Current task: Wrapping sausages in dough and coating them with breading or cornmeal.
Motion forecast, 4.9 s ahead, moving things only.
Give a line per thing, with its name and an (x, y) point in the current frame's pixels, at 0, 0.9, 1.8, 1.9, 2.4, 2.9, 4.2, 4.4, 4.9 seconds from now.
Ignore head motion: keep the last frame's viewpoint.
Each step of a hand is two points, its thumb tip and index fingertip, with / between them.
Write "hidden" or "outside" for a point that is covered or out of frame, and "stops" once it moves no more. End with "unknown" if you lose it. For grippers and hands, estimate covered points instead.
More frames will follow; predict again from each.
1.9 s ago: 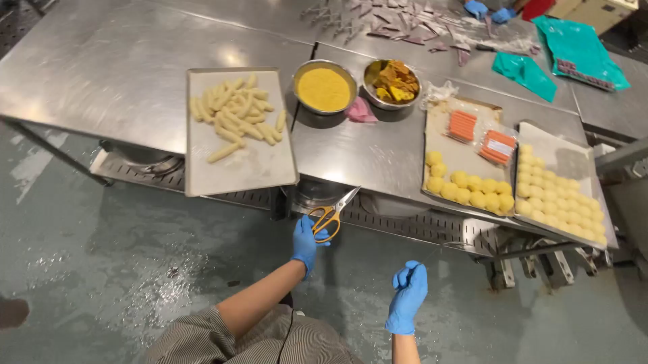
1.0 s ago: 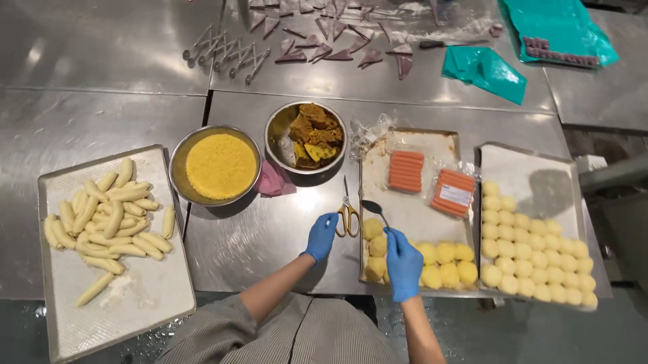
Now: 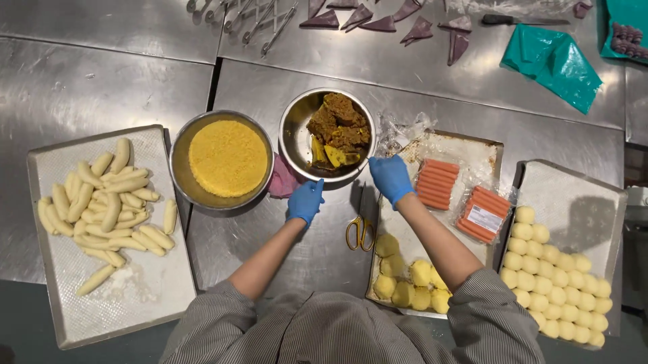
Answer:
yellow-handled scissors: (359, 224) (359, 224) (359, 224) (359, 224) (359, 224) (359, 224) (338, 225) (341, 253) (333, 251)
metal spoon: (367, 161) (356, 162) (357, 177) stops
sausage pack with white label: (484, 213) (484, 213) (484, 213) (484, 213) (484, 213) (588, 188) (262, 260) (259, 261) (257, 268)
left hand: (322, 177)/(318, 188) (315, 174)/(320, 185) (298, 179)/(303, 174) (302, 189)/(305, 185) (301, 239)/(298, 232) (302, 259)/(297, 250) (273, 213)/(271, 212) (274, 212)/(273, 212) (276, 216)/(274, 219)
right hand: (376, 165)/(376, 167) (362, 173)/(363, 173) (533, 281)/(544, 274) (542, 257)/(554, 251) (507, 188)/(517, 179) (485, 162)/(486, 164) (335, 240)/(347, 223) (338, 266)/(340, 249) (323, 268)/(335, 254)

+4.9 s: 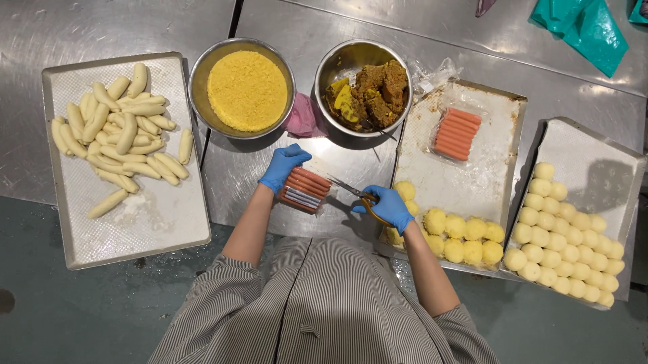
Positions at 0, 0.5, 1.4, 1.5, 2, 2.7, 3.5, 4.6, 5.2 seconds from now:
yellow-handled scissors: (362, 196) (358, 194) (357, 172) stops
sausage pack with white label: (306, 190) (307, 193) (313, 192) (318, 191) (312, 195) (302, 179) (319, 137) (289, 144) (289, 144)
pale dough strip: (107, 203) (107, 203) (107, 203) (107, 203) (107, 203) (107, 203) (107, 203) hidden (235, 193)
left hand: (309, 158)/(307, 161) (311, 158)/(316, 160) (316, 164)/(324, 164) (320, 170)/(322, 172) (312, 150)/(323, 144) (298, 165)/(296, 164) (315, 164)/(317, 147) (125, 197)/(111, 184) (236, 198)/(228, 194)
right hand: (354, 209)/(365, 198) (350, 207)/(361, 197) (321, 184)/(322, 181) (322, 180)/(319, 179) (320, 188)/(323, 188) (330, 172)/(321, 177) (366, 170)/(364, 162) (343, 180)/(338, 166) (242, 204)/(236, 182)

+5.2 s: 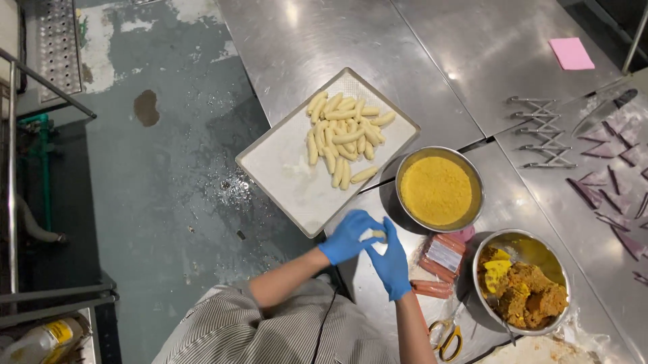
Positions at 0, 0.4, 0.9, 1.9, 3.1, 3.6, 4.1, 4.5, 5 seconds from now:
pink sausage: (427, 308) (427, 308) (427, 308) (437, 314) (354, 215) (424, 231) (423, 245) (414, 235) (395, 224)
pale dough strip: (378, 235) (369, 242) (367, 243) (478, 330) (420, 261) (425, 250) (431, 257) (423, 242) (407, 248)
left hand: (379, 239)/(379, 231) (369, 205)/(370, 232) (347, 169)/(343, 199) (427, 308)/(433, 308) (354, 213)/(349, 211) (411, 241)/(428, 219) (406, 250)/(431, 241) (409, 241)/(414, 226) (389, 217)/(388, 235)
right hand: (370, 245)/(385, 230) (363, 242)/(365, 227) (364, 253)/(365, 248) (469, 320)/(458, 316) (412, 264)/(420, 255) (417, 259)/(425, 251) (430, 262)/(431, 259) (421, 255)/(428, 247) (408, 272)/(389, 282)

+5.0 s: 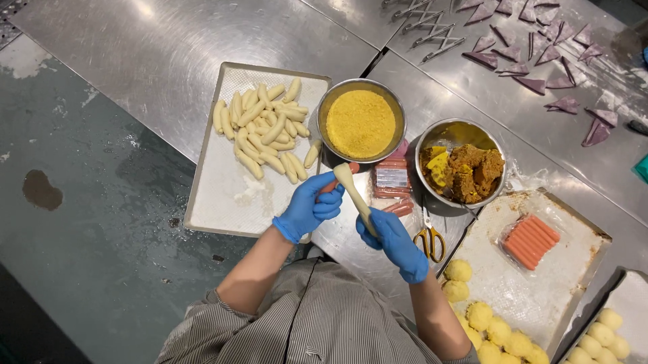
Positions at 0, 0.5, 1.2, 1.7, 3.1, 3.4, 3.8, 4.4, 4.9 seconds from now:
pink sausage: (338, 178) (366, 263) (357, 254) (334, 179) (353, 230) (369, 217) (351, 198) stops
pale dough strip: (355, 197) (366, 238) (356, 243) (337, 188) (355, 231) (364, 214) (346, 201) (347, 195) (352, 198)
left hand: (330, 175)/(338, 191) (361, 257)/(363, 257) (343, 243)/(349, 254) (325, 182)/(328, 191) (353, 240)/(342, 239) (368, 204)/(364, 177) (339, 204)/(357, 219) (358, 206)/(370, 193) (367, 201)/(368, 188)
right hand: (371, 213)/(361, 229) (364, 197)/(361, 202) (357, 225)/(347, 223) (336, 228)/(332, 221) (351, 219)/(349, 211) (377, 204)/(363, 195) (378, 192)/(379, 182) (368, 207)/(369, 194) (366, 202)/(370, 192)

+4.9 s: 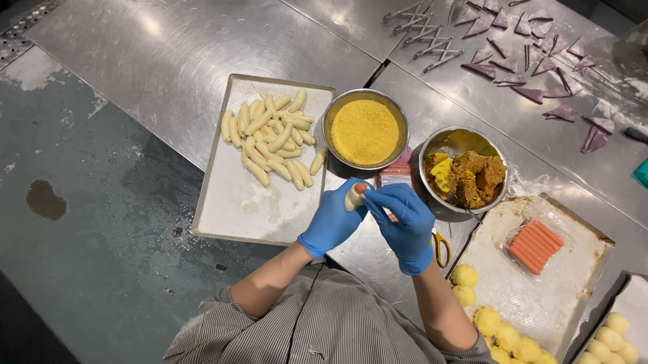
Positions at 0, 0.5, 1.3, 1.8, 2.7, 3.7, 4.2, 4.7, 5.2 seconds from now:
pink sausage: (355, 195) (362, 194) (369, 209) (362, 179) (354, 142) stops
pale dough strip: (353, 198) (360, 197) (366, 211) (360, 180) (353, 143) stops
pale dough strip: hidden hidden hidden (317, 154) (313, 160) (363, 219) (370, 224) (426, 256) (446, 271)
left hand: (368, 201)/(369, 189) (375, 203)/(367, 187) (378, 217)/(382, 206) (379, 199)/(383, 205) (327, 157)/(331, 155) (377, 204)/(373, 208) (341, 153)/(342, 178) (414, 229)/(411, 229) (400, 238)/(405, 223)
right hand: (367, 202)/(371, 192) (372, 197)/(377, 191) (378, 204)/(383, 191) (389, 193)/(365, 191) (443, 211)/(405, 193) (355, 223)/(357, 219) (378, 248)/(382, 239) (421, 265)/(412, 263) (446, 270)/(435, 267)

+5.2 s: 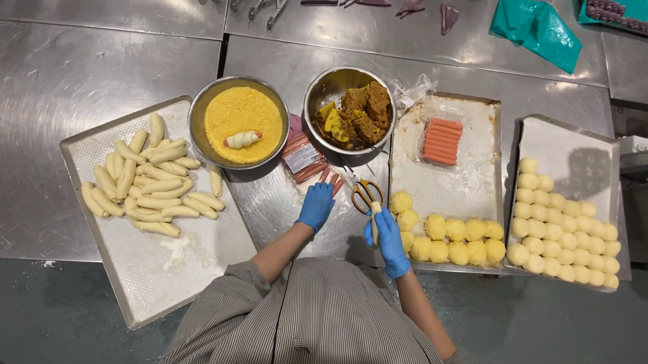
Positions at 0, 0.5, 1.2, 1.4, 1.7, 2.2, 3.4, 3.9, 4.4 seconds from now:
pink sausage: (324, 178) (336, 170) (319, 197) (311, 206) (313, 213) (252, 184) (302, 268) (273, 187) (303, 259)
pale dough strip: (376, 217) (403, 195) (324, 198) (322, 202) (323, 211) (288, 214) (309, 254) (284, 194) (308, 242)
left hand: (335, 202)/(331, 187) (333, 178)/(334, 164) (315, 203)/(315, 183) (319, 209)/(314, 187) (316, 221)/(314, 207) (246, 181)/(255, 196) (294, 271)/(303, 269) (269, 194)/(274, 204) (300, 253)/(299, 248)
right hand: (378, 214)/(369, 216) (401, 199)/(410, 186) (333, 200)/(340, 199) (331, 208)/(339, 197) (328, 213)/(326, 199) (316, 235)/(299, 255) (303, 244)/(289, 236) (293, 220)/(287, 197) (300, 220)/(286, 209)

